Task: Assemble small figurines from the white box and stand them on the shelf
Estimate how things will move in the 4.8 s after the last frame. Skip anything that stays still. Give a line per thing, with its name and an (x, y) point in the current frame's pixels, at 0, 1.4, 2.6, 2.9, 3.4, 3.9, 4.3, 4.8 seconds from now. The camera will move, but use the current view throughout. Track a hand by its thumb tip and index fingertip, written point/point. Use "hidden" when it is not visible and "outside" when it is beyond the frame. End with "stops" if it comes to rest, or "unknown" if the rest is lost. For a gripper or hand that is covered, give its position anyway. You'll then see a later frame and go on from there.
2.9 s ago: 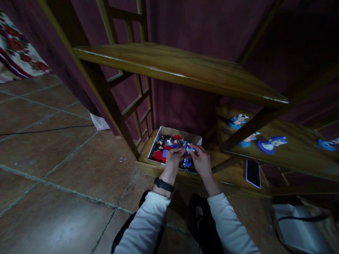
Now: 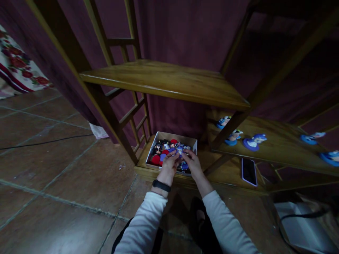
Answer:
round purple base: hidden hidden (190, 203) (188, 206) (189, 202) (188, 195) stops
purple and white duck figurine: (180, 151) (182, 150) (190, 193) (188, 196) (189, 193) stops
left hand: (180, 153)/(177, 152) (182, 155)/(179, 153) (187, 197)/(187, 195) (186, 198)/(187, 194) (186, 196)/(187, 192) (186, 199)/(182, 187) (188, 200)/(185, 191) (187, 197)/(186, 193)
right hand: (184, 153)/(183, 151) (186, 155)/(185, 151) (196, 201)/(192, 197) (195, 204)/(192, 197) (196, 203)/(192, 196) (193, 207)/(193, 196) (192, 205)/(193, 197) (190, 203)/(193, 201)

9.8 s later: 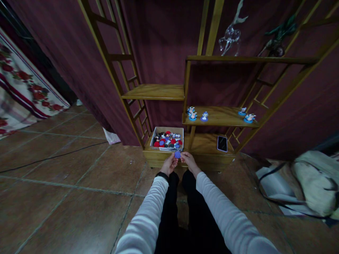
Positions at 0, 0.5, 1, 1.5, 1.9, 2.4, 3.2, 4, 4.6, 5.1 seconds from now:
left hand: (174, 153)/(176, 158) (177, 155)/(177, 155) (178, 158)/(177, 153) stops

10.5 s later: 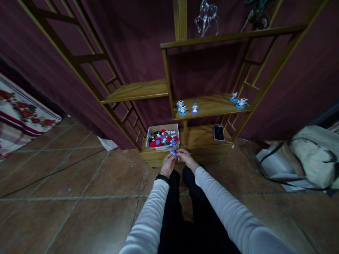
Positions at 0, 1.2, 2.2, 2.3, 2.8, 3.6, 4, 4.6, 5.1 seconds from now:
left hand: (177, 156)/(176, 152) (175, 155)/(174, 151) (174, 153)/(171, 150) (174, 153)/(170, 150) (173, 153)/(170, 150) (173, 153)/(173, 151) (173, 153)/(173, 150) (173, 153)/(172, 150) (169, 152)/(171, 152)

